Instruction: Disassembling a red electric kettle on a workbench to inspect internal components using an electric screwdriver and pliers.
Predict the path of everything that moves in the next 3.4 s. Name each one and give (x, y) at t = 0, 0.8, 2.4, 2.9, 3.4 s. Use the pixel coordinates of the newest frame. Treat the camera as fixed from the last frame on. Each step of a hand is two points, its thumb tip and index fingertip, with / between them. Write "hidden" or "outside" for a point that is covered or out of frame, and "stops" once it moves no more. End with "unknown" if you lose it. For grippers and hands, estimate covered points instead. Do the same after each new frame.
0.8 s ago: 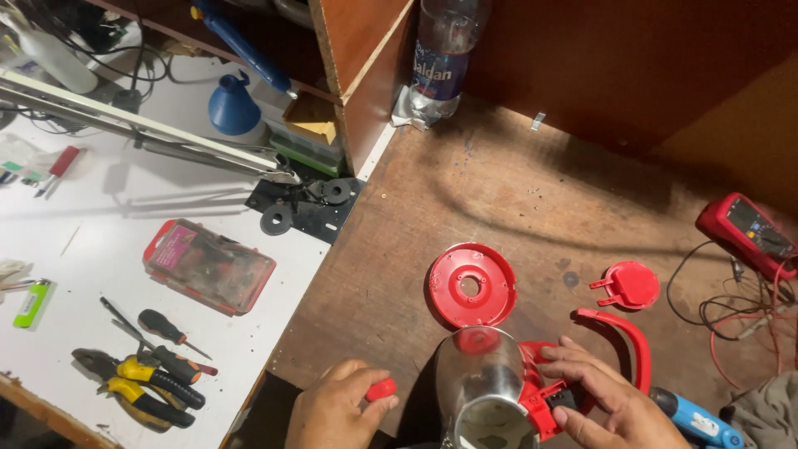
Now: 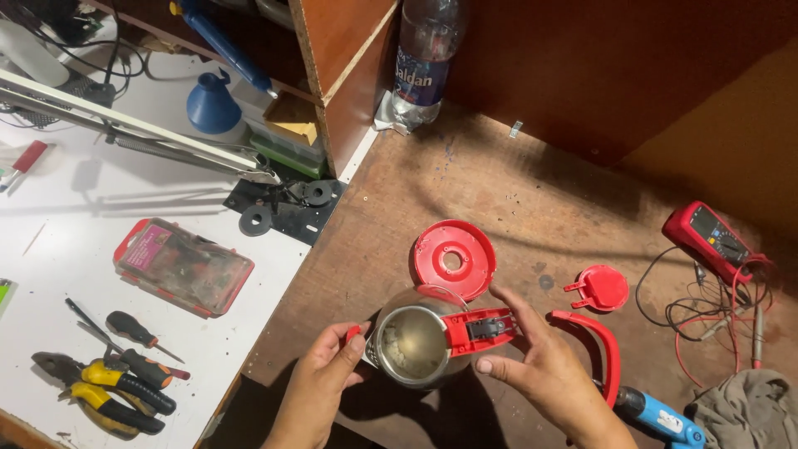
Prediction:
steel kettle with red handle: (428, 337) (465, 347) (481, 354) stops
small red plastic switch cover: (353, 333) (368, 382) hidden hidden outside
left hand: (360, 336)/(369, 330) (382, 387)/(384, 372) unknown
right hand: (472, 363)/(491, 287) (518, 380)/(535, 314) (580, 432)/(558, 414) outside outside

